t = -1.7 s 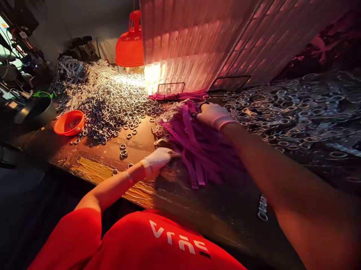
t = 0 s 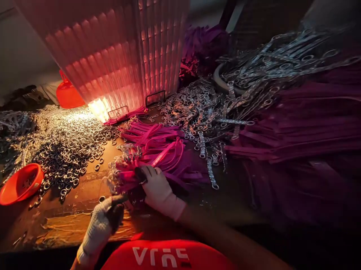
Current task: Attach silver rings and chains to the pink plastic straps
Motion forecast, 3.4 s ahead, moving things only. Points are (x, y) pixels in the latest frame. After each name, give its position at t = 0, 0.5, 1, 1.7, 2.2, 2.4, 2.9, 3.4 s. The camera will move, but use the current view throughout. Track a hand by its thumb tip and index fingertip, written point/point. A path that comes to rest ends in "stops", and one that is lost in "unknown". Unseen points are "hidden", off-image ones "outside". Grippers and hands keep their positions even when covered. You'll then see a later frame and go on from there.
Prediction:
bunch of pink plastic straps: (153, 156) (148, 157) (150, 160) (152, 159) (152, 160) (147, 151) stops
left hand: (122, 204)/(126, 199) (137, 203)/(147, 189) (131, 216)/(148, 200) (135, 193)/(143, 172) (133, 214)/(142, 208) (121, 190)/(126, 189) (158, 185)/(161, 186) (151, 181)/(154, 180)
right hand: (141, 191)/(133, 170) (143, 140)/(142, 140) (162, 203)/(153, 179) (156, 140)/(148, 139) (164, 195)/(150, 181) (154, 169)/(143, 165) (207, 143)/(207, 140) (175, 178)/(168, 174)

